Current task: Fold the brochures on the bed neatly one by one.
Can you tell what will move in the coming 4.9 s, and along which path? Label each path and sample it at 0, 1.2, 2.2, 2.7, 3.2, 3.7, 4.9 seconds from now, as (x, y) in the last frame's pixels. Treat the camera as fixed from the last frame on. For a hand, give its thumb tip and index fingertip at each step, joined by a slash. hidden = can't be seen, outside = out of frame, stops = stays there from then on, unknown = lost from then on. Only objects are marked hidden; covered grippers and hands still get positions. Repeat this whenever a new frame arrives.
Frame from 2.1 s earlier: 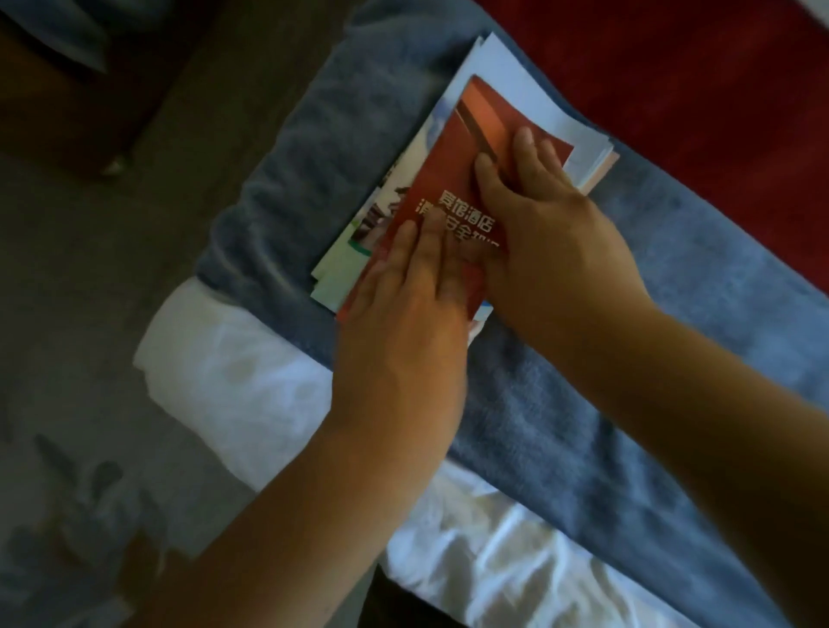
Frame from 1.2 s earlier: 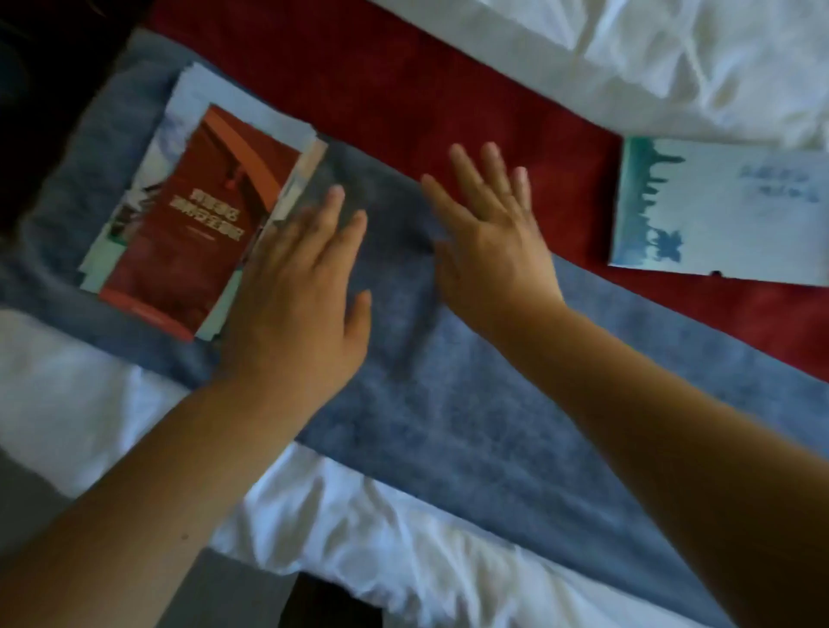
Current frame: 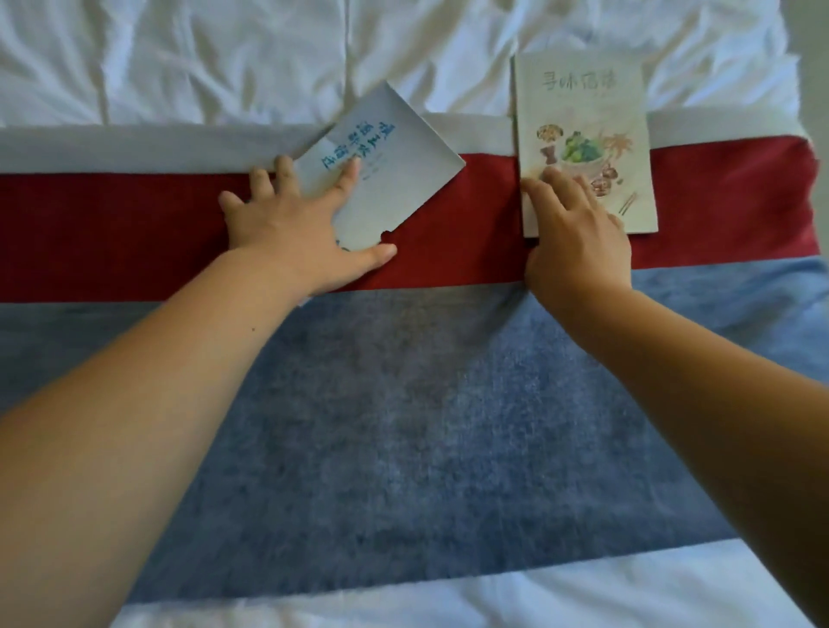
white booklet with blue calligraphy: (363, 181) (199, 331) (201, 333) (199, 331) (199, 331) (199, 334) outside
cream booklet with food illustration: (584, 142) (353, 354) (382, 343) (356, 343) (323, 349) (292, 353) outside
left hand: (398, 244)/(352, 151) (277, 409)/(233, 352) (263, 408)/(221, 355) (263, 410)/(223, 355) (278, 408)/(217, 357) (252, 408)/(218, 355) outside
right hand: (553, 245)/(533, 178) (373, 399)/(463, 326) (448, 353)/(449, 336) (421, 346)/(423, 325) (398, 352)/(389, 330) (349, 378)/(379, 315) outside

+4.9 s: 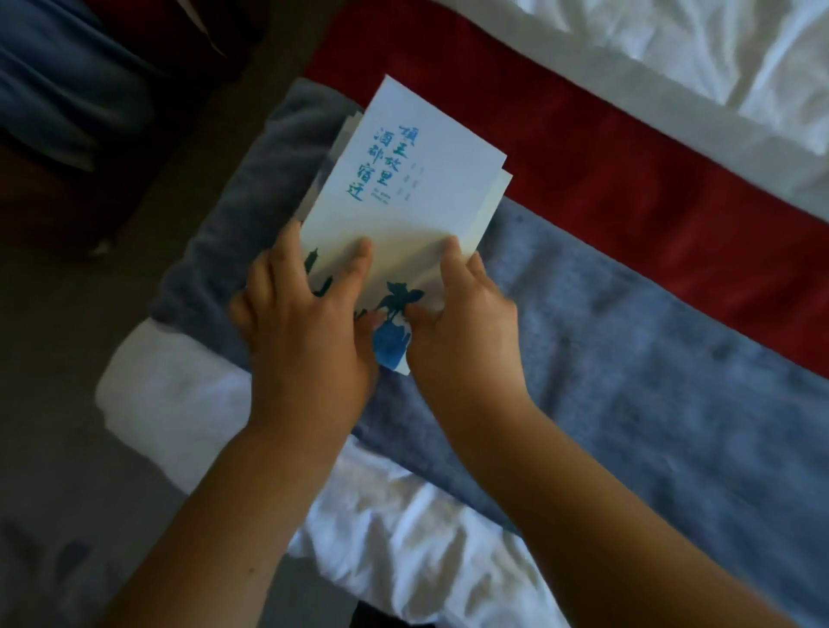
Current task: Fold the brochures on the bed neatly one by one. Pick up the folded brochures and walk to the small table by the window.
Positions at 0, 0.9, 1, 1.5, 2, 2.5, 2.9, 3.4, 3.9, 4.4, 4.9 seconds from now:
stack of brochures with red cover: (330, 162) (330, 162) (330, 162) (330, 162) (367, 360) (397, 342) (424, 326) outside hidden hidden hidden
white booklet with blue calligraphy: (395, 220) (369, 233) (372, 237) (368, 229) (373, 237) (393, 249) (431, 211) hidden hidden hidden hidden
cream booklet with food illustration: (492, 201) (459, 205) (460, 205) (462, 193) (454, 219) (465, 216) (514, 173) hidden hidden hidden hidden
left hand: (374, 312)/(359, 236) (372, 321)/(335, 251) (372, 322)/(337, 251) (379, 326)/(330, 233) (339, 276)/(301, 212) (374, 306)/(334, 255) (404, 250)/(360, 196) unknown
right hand: (422, 311)/(436, 235) (394, 294)/(394, 187) (401, 286)/(398, 187) (395, 289)/(390, 176) (390, 288)/(456, 249) (397, 300)/(454, 239) (468, 235)/(477, 218) unknown

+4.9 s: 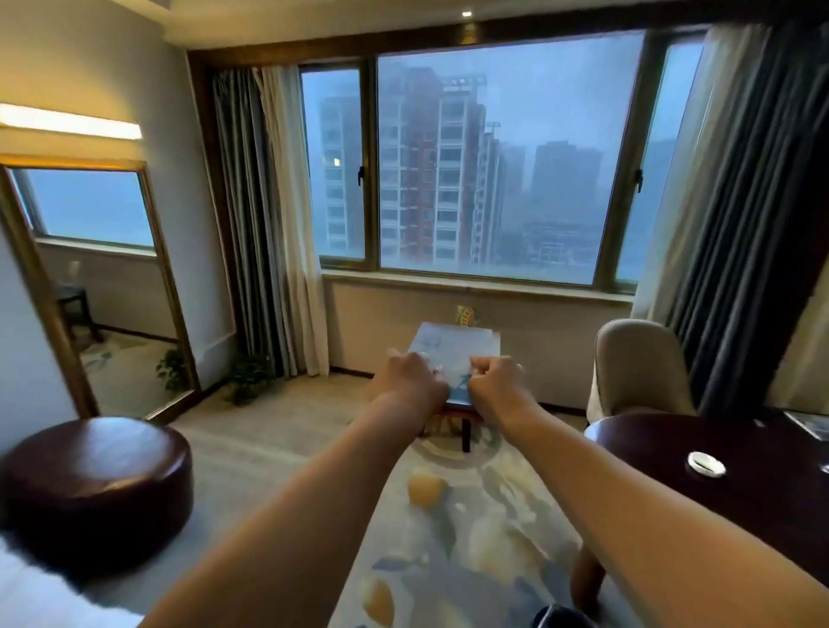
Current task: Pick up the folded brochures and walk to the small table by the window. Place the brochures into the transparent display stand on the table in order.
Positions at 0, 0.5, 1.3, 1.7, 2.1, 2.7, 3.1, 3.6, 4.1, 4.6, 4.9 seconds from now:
stack of brochures with red cover: (455, 413) (490, 346) (479, 291) (471, 292) (460, 296) (468, 310) (462, 326) (456, 350) (454, 363) (456, 356) (456, 356)
white booklet with blue calligraphy: (452, 359) (485, 311) (477, 270) (470, 272) (460, 279) (467, 297) (464, 315) (459, 344) (456, 358) stops
cream booklet with food illustration: (496, 344) (515, 299) (498, 261) (486, 264) (475, 273) (479, 292) (476, 312) (471, 341) (469, 355) stops
left hand: (438, 366)/(423, 368) (476, 313)/(461, 314) (471, 270)/(464, 272) (464, 273)/(455, 273) (455, 278)/(448, 277) (465, 302)/(457, 295) (461, 321)/(456, 313) (455, 350)/(453, 343) (452, 363)/(451, 355) (452, 367)/(450, 359) (451, 359)/(451, 354)
right hand: (474, 377)/(464, 373) (495, 319)/(487, 313) (487, 274)/(485, 271) (476, 274)/(475, 274) (467, 284)/(466, 282) (475, 304)/(470, 301) (472, 322)/(467, 319) (466, 347)/(462, 347) (462, 362)/(461, 362) (459, 365)/(459, 364) (453, 358)/(456, 362)

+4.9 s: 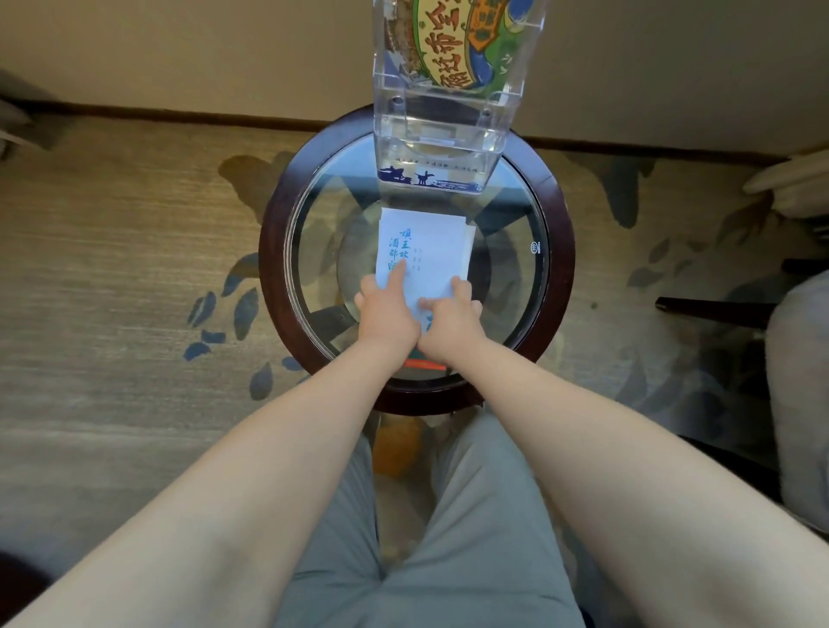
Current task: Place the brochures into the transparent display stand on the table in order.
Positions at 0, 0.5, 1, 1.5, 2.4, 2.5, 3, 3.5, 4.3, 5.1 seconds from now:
stack of brochures with red cover: (425, 365) (425, 365) (425, 365) (425, 365) (425, 365) (425, 365) (425, 365) (425, 365) (423, 279) (425, 289)
white booklet with blue calligraphy: (421, 281) (425, 288) (434, 212) outside (452, 55) (448, 65) (442, 107) (458, 87) (459, 47) (459, 47)
cream booklet with food illustration: (469, 254) (472, 256) (502, 156) hidden hidden hidden hidden hidden (538, 28) (538, 28)
left hand: (404, 314)/(394, 261) (402, 299)/(375, 228) (400, 188)/(342, 101) outside outside outside (404, 36)/outside (436, 82)/outside (398, 271)/(382, 227) (413, 267)/(409, 225)
right hand: (413, 325)/(422, 303) (441, 291)/(488, 245) (469, 185)/(475, 144) outside outside outside (513, 62)/outside (510, 72)/outside (461, 281)/(467, 228) (454, 280)/(461, 232)

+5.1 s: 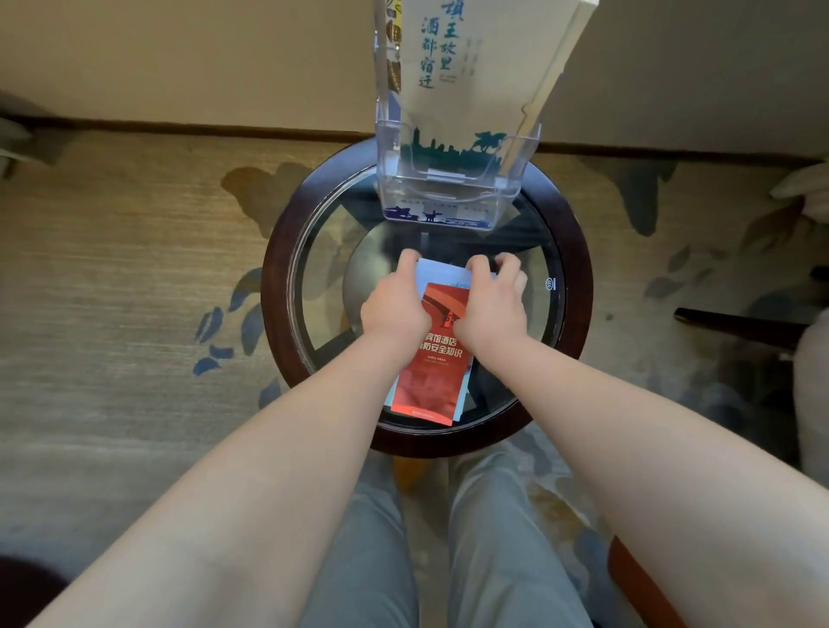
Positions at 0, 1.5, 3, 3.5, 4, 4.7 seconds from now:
stack of brochures with red cover: (434, 343) (461, 158) (457, 153) (463, 148) stops
left hand: (421, 310)/(417, 267) (402, 142)/(427, 110) (443, 164)/(456, 29) (393, 183)/(358, 72) (399, 201)/(374, 94) (403, 174)/(378, 76)
right hand: (464, 322)/(471, 271) (494, 157)/(472, 105) (470, 145)/(501, 25) (489, 191)/(575, 45) (486, 214)/(550, 131) (519, 212)/(551, 126)

